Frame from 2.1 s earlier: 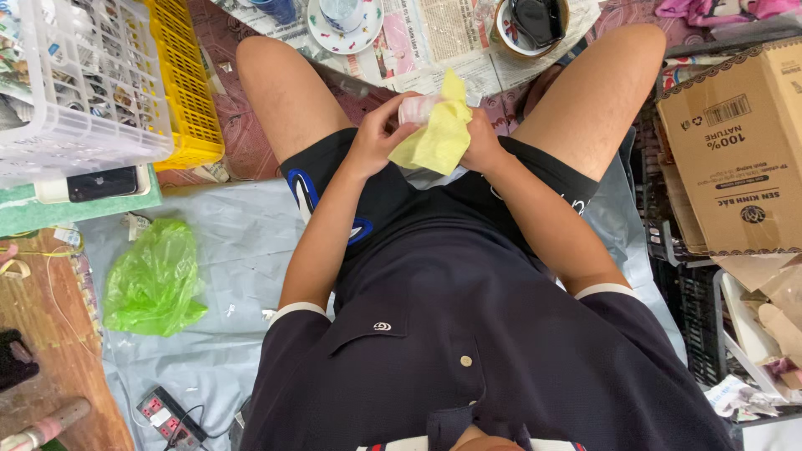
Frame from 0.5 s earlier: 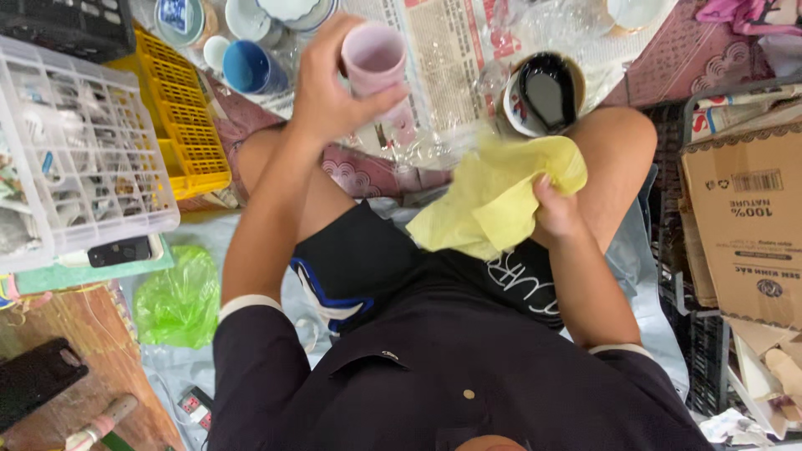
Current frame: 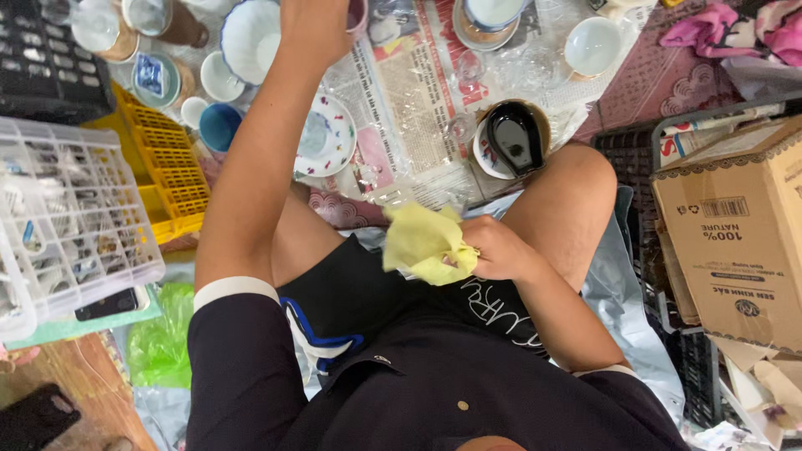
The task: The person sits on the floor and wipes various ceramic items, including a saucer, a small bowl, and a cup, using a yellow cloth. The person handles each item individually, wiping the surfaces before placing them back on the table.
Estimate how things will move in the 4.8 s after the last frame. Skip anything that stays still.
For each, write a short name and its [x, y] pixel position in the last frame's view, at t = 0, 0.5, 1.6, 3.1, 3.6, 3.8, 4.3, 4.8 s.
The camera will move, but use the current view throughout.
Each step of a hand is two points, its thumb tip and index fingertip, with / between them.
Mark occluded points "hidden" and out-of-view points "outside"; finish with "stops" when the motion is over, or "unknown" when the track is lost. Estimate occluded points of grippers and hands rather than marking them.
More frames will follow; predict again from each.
yellow cloth: [426, 243] [432, 243] [443, 287] [368, 245] [396, 228] [406, 223] [405, 217] [416, 223]
small black ceramic dish: [514, 137] [514, 137] [532, 146] hidden hidden [385, 220] hidden hidden
right hand: [446, 261]/[453, 256] [453, 267]/[454, 259] [477, 288]/[484, 275] [378, 253]/[376, 211] [398, 229]/[407, 210] [406, 212]/[413, 201] [425, 193]/[399, 185] [427, 184]/[407, 188]

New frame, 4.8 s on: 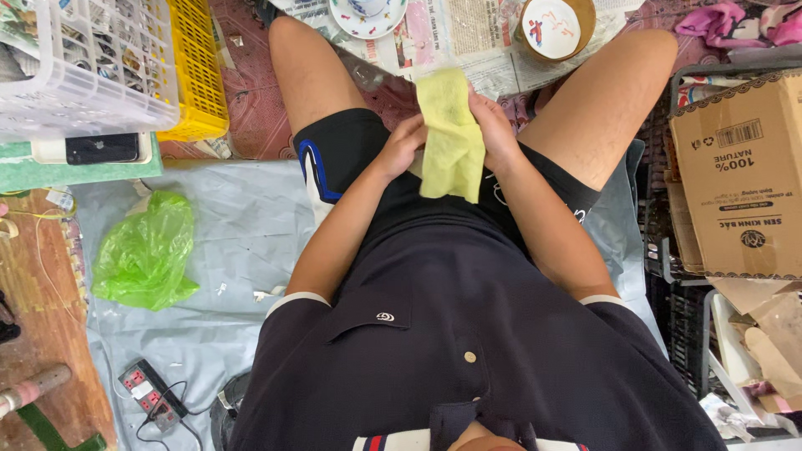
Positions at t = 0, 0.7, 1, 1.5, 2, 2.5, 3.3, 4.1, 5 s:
yellow cloth: [450, 133] [433, 123] [441, 131] [435, 147] [418, 138] [420, 134] [438, 133] [422, 137] [439, 149]
left hand: [430, 128]/[444, 121] [427, 132]/[436, 120] [435, 142]/[439, 129] [409, 122]/[434, 124] [391, 106]/[412, 97] [379, 94]/[405, 85] [410, 107]/[429, 94] [400, 107]/[420, 101] [413, 106]/[413, 96]
right hand: [469, 91]/[449, 96] [443, 112]/[447, 88] [435, 116]/[446, 92] [426, 147]/[434, 102] [417, 170]/[426, 87] [424, 150]/[425, 108] [423, 150]/[456, 81] [455, 109]/[437, 102] [464, 105]/[449, 98]

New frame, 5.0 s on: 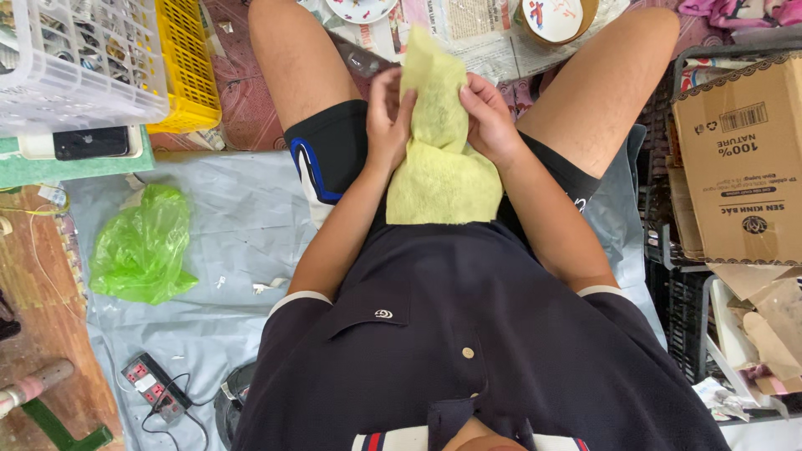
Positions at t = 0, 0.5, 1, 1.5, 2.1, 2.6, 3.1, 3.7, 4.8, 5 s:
yellow cloth: [439, 135] [455, 120] [450, 136] [436, 137] [442, 148] [435, 167] [392, 130] [417, 104] [439, 105] [436, 106]
left hand: [411, 90]/[411, 79] [436, 112]/[423, 88] [419, 100]/[437, 102] [397, 94]/[422, 95] [411, 111]/[438, 97] [415, 113]/[440, 104] [375, 93]/[405, 75] [421, 108]/[430, 95] [421, 104]/[425, 76] [416, 112]/[422, 81]
right hand: [465, 88]/[449, 81] [491, 69]/[483, 74] [471, 82]/[472, 97] [472, 83]/[477, 99] [475, 81]/[475, 93] [476, 78]/[492, 55] [403, 162]/[394, 108] [446, 104]/[458, 74] [456, 112]/[443, 77] [451, 114]/[436, 82]

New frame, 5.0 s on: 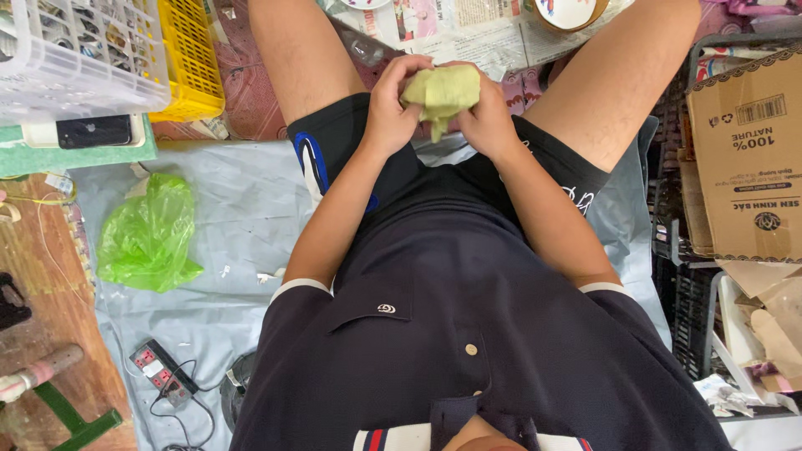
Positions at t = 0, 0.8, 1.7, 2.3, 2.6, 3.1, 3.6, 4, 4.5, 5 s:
yellow cloth: [442, 94] [427, 107] [448, 76] [443, 79] [443, 75] [447, 84] [443, 75] [440, 76] [440, 86] [447, 80]
left hand: [421, 100]/[429, 68] [398, 54]/[418, 60] [438, 94]/[443, 79] [425, 80]/[428, 59] [423, 86]/[427, 58] [437, 100]/[433, 80] [429, 87]/[431, 66] [433, 97]/[432, 83] [433, 95]/[422, 100] [431, 93]/[427, 47]
right hand: [458, 103]/[443, 69] [437, 112]/[428, 78] [458, 78]/[453, 64] [453, 92]/[461, 85] [469, 83]/[462, 74] [468, 74]/[459, 69] [454, 89]/[455, 66] [458, 79]/[453, 59] [453, 97]/[449, 56] [458, 105]/[435, 78]

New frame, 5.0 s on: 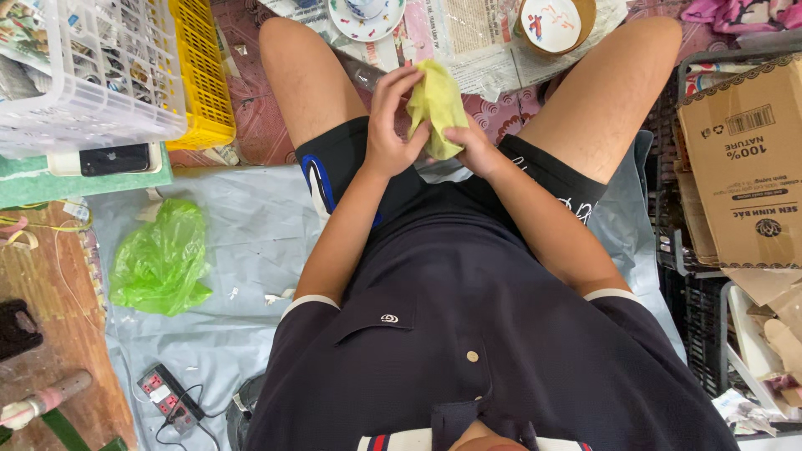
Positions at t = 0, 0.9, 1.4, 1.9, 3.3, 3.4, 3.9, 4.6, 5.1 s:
yellow cloth: [437, 108] [431, 97] [427, 94] [432, 79] [417, 106] [418, 103] [414, 105] [411, 104] [413, 110]
small black ceramic dish: hidden hidden [435, 98] [453, 71] [421, 120] hidden hidden hidden hidden
left hand: [422, 120]/[416, 79] [367, 82]/[380, 70] [449, 156]/[440, 115] [431, 121]/[429, 96] [409, 108]/[403, 92] [410, 110]/[406, 96] [421, 112]/[421, 101] [416, 104]/[415, 94] [410, 103]/[399, 74]
right hand: [449, 130]/[427, 107] [467, 100]/[463, 78] [464, 102]/[465, 96] [469, 89]/[469, 86] [449, 118]/[442, 78] [458, 114]/[450, 74] [460, 119]/[445, 93] [452, 113]/[446, 90] [453, 103]/[452, 85]

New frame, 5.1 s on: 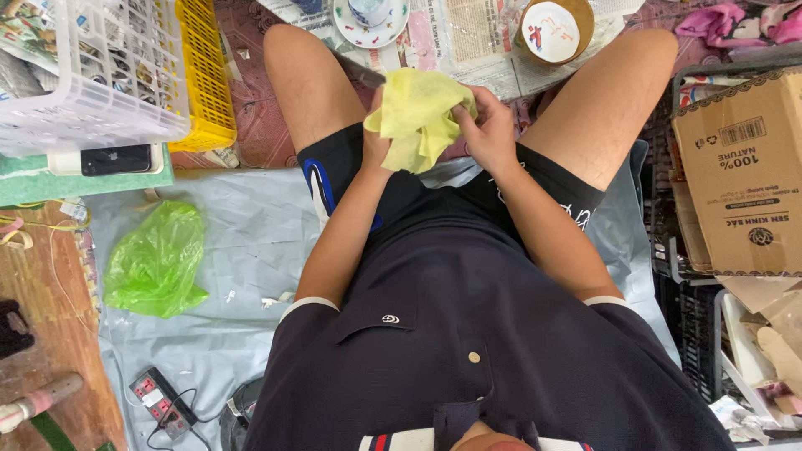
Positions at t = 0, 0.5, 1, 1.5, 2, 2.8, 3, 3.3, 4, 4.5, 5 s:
yellow cloth: [417, 115] [423, 116] [429, 133] [415, 118] [442, 115] [448, 119] [449, 123] [441, 128] [438, 125] [459, 106] [435, 119]
small black ceramic dish: hidden hidden hidden [416, 105] [439, 99] [453, 101] [456, 102] [451, 103] [439, 105] [434, 106] [429, 107]
left hand: [415, 108]/[404, 80] [423, 117]/[417, 106] [438, 135]/[436, 118] [410, 108]/[407, 79] [429, 125]/[435, 103] [390, 98]/[401, 101] [420, 112]/[415, 88] [438, 128]/[432, 98] [428, 126]/[427, 99] [425, 133]/[430, 100] [425, 120]/[422, 92]
right hand: [456, 109]/[456, 91] [456, 115]/[459, 100] [442, 122]/[449, 112] [452, 124]/[443, 94] [466, 113]/[458, 94] [466, 104]/[474, 94] [465, 102]/[473, 98] [452, 111]/[460, 101] [459, 106]/[463, 99] [489, 91]/[468, 90] [453, 116]/[459, 106]

